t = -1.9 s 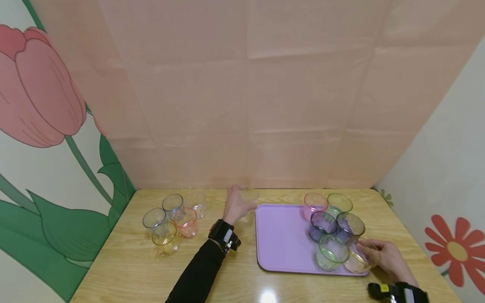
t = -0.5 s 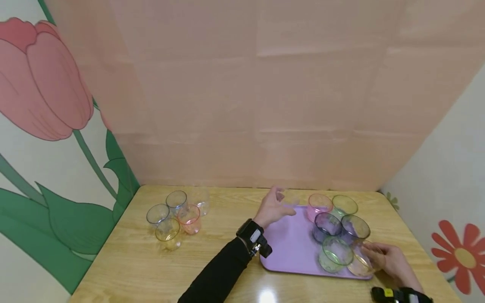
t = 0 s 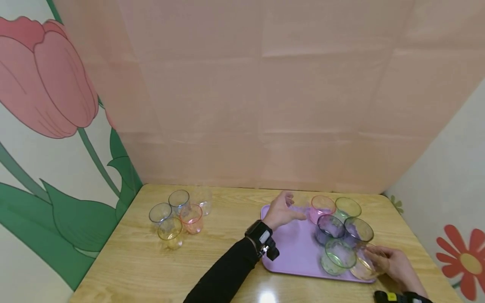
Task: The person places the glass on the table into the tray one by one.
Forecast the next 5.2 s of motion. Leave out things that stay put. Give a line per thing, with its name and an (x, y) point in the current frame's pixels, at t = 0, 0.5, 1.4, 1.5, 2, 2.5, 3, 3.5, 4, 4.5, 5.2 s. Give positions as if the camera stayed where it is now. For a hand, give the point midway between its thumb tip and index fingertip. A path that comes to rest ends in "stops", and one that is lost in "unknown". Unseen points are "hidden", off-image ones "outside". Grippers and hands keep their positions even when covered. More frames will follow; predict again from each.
left hand: (312, 206) (313, 207) (310, 206) (310, 207) (310, 206) (311, 207) (311, 207) (310, 206) (304, 205) (296, 205) (271, 203)

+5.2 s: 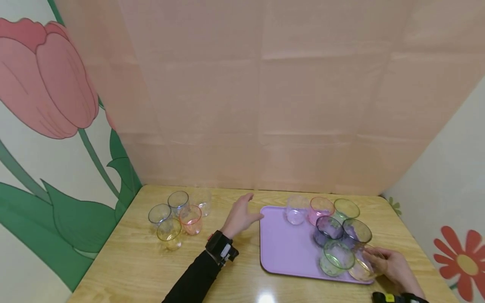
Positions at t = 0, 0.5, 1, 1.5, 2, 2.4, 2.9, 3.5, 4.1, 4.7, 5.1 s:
yellow glass: (171, 234) (171, 234) (171, 234) (171, 234) (171, 234) (171, 234) (171, 234) (173, 233) (174, 235) (177, 225) (177, 217)
left hand: (270, 204) (245, 207) (236, 210) (217, 207) (198, 208) (182, 214) (182, 224) (188, 230) (184, 231) (191, 223) (193, 211)

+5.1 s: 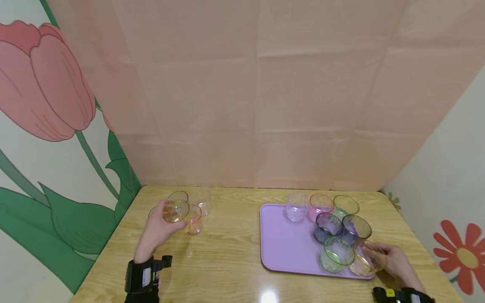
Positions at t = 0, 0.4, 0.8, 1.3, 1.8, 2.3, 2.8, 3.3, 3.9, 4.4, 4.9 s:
yellow glass: (177, 217) (187, 210) (206, 209) (229, 208) (262, 219) (276, 219) (287, 223) (292, 226) (298, 227) stops
left hand: (193, 211) (205, 203) (225, 203) (248, 203) (280, 213) (297, 215) (306, 222) (310, 226) (313, 228) (313, 231) (315, 234)

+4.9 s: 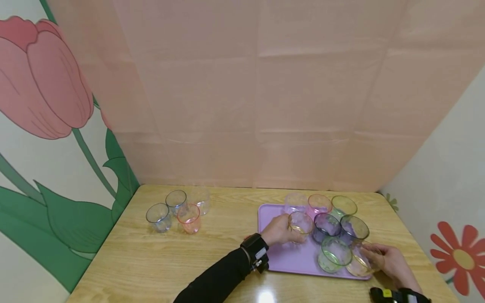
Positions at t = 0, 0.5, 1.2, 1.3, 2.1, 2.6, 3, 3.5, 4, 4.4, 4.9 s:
left hand: (313, 235) (312, 233) (299, 219) (297, 218) (268, 215) (251, 216) (242, 214) (218, 207) (205, 211) (204, 215) (204, 216)

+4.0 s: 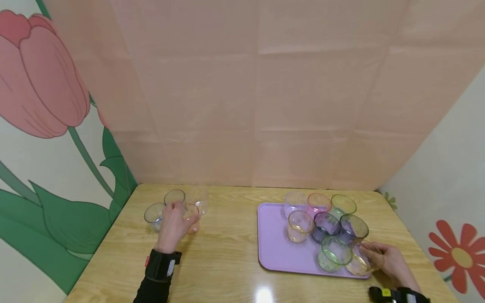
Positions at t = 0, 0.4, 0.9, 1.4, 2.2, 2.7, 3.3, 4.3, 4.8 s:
pink glass: (189, 217) (190, 218) (190, 218) (194, 218) (199, 211) (216, 212) (235, 215) (267, 228) (277, 234)
left hand: (204, 211) (203, 215) (203, 216) (205, 213) (214, 206) (233, 207) (254, 210) (286, 225) (296, 233)

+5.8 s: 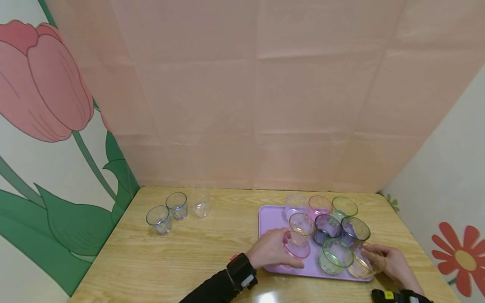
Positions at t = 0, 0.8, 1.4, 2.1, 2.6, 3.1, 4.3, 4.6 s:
pink glass: (295, 249) (302, 253) (304, 255) stops
left hand: (310, 254) (316, 257) (323, 260) (325, 260) (324, 260) (308, 248) (263, 215) (249, 211)

